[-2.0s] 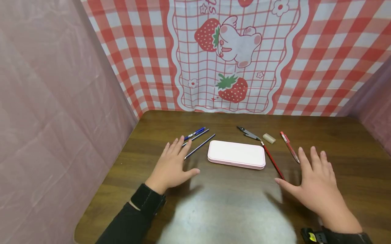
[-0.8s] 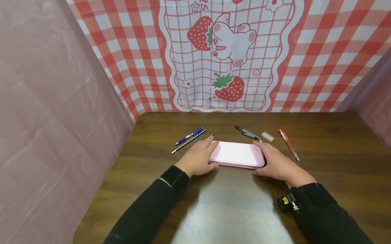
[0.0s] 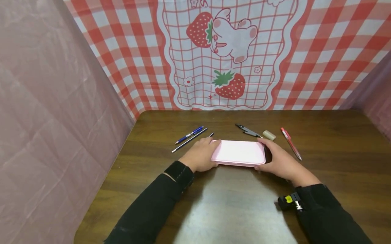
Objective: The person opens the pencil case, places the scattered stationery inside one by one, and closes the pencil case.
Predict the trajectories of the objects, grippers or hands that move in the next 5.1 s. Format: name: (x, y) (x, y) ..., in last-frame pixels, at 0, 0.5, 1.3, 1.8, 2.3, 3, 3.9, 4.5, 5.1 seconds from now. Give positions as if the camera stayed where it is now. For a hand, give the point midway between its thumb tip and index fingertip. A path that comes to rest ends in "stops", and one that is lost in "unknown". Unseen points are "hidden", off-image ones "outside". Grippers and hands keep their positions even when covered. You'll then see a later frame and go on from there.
pink pencil case: (238, 153) (239, 150) (239, 162) (237, 164) (237, 164) (235, 163) (239, 159) stops
left hand: (223, 151) (222, 151) (220, 161) (231, 166) (239, 172) (251, 168) (249, 163) (218, 154) (217, 152)
right hand: (259, 151) (263, 147) (257, 164) (255, 168) (255, 166) (254, 167) (257, 162) stops

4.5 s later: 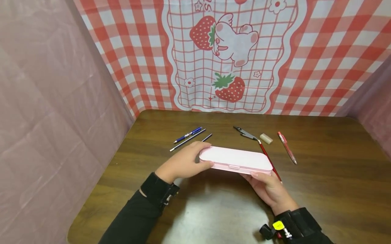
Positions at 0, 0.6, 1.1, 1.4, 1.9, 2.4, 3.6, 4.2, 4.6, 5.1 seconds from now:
pink pencil case: (236, 161) (235, 161) (228, 168) (226, 172) stops
left hand: (216, 154) (215, 152) (210, 153) (209, 155) (203, 151) (202, 151) (203, 155) (204, 154) (204, 156) (196, 146)
right hand: (251, 164) (252, 163) (251, 170) (250, 176) (251, 185) stops

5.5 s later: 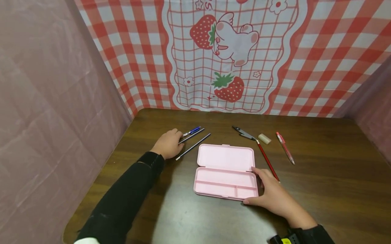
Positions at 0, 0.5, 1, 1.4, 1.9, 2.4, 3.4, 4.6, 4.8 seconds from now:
dark striped pencil: (186, 139) (186, 139) (187, 140) (187, 139) (195, 137) (209, 146) (226, 177) (228, 183) (228, 183)
left hand: (187, 141) (186, 143) (184, 144) (184, 144) (191, 142) (202, 149) (217, 176) (222, 181) (220, 179)

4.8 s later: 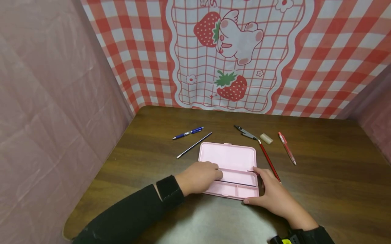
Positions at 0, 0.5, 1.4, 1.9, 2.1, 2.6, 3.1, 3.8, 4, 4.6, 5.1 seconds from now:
dark striped pencil: (195, 145) (195, 145) (195, 145) (197, 146) (198, 146) (197, 145) (196, 141) (214, 150) (220, 155) (229, 172) (228, 178)
left hand: (222, 179) (211, 156) (194, 149) (191, 153) (191, 153) (188, 154) (189, 148) (201, 153) (205, 159) (213, 168) (216, 172)

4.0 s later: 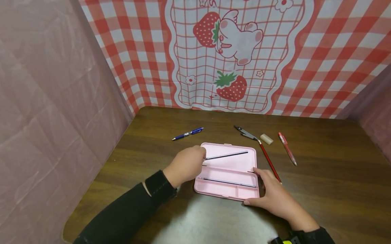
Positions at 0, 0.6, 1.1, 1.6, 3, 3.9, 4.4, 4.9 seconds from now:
dark striped pencil: (220, 157) (229, 174) (228, 179) stops
blue pen: (188, 134) (188, 134) (188, 134) (188, 134) (188, 134) (191, 133) (196, 132) (213, 145)
left hand: (205, 160) (213, 169) (216, 173) (216, 174) (195, 128) (192, 133) (196, 134) (212, 146)

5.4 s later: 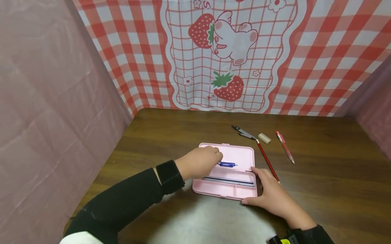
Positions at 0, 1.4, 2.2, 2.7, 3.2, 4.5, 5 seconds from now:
blue pen: (220, 164) (224, 178) (217, 175) stops
left hand: (219, 163) (225, 174) (203, 169) (201, 171) (198, 170) stops
right hand: (249, 182) (249, 182) (250, 180) (259, 169) (262, 167) (288, 149) (288, 152)

